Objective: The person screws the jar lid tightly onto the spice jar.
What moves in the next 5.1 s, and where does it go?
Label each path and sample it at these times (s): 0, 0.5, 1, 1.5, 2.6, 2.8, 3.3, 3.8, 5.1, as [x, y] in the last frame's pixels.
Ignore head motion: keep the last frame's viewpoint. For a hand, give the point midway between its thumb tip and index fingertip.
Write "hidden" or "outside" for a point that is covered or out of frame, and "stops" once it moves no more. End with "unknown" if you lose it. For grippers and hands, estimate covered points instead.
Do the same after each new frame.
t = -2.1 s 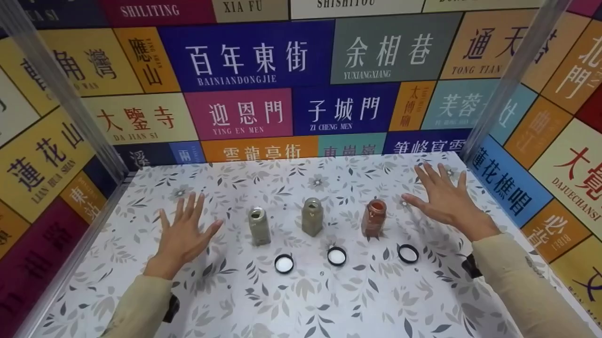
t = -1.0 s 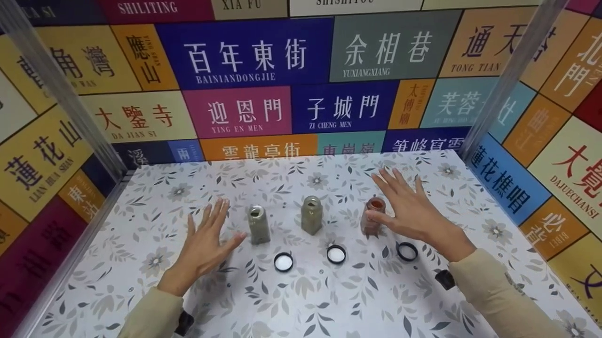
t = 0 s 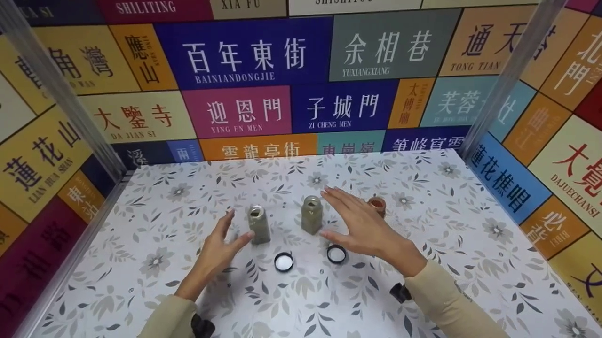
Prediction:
black jar lid with white liner: [283, 262] [283, 262] [283, 262] [283, 262] [284, 262] [284, 262] [284, 262] [283, 250] [279, 219]
left hand: [248, 216] [255, 216] [257, 215] [260, 215] [266, 215] stops
right hand: [327, 208] [309, 217] [296, 230] [288, 241] [287, 257] [288, 259] [288, 258] [285, 247] [282, 215]

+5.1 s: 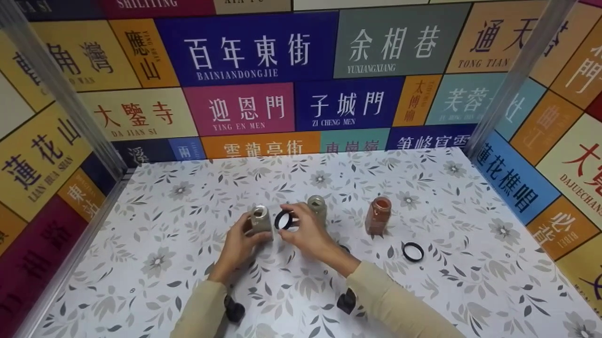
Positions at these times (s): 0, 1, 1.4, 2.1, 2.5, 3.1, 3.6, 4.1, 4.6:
black jar lid with white liner: [283, 220] [273, 208] [268, 206] [260, 206] [259, 207] stops
right hand: [286, 215] [276, 200] [270, 201] [263, 202] [262, 203] [261, 207] stops

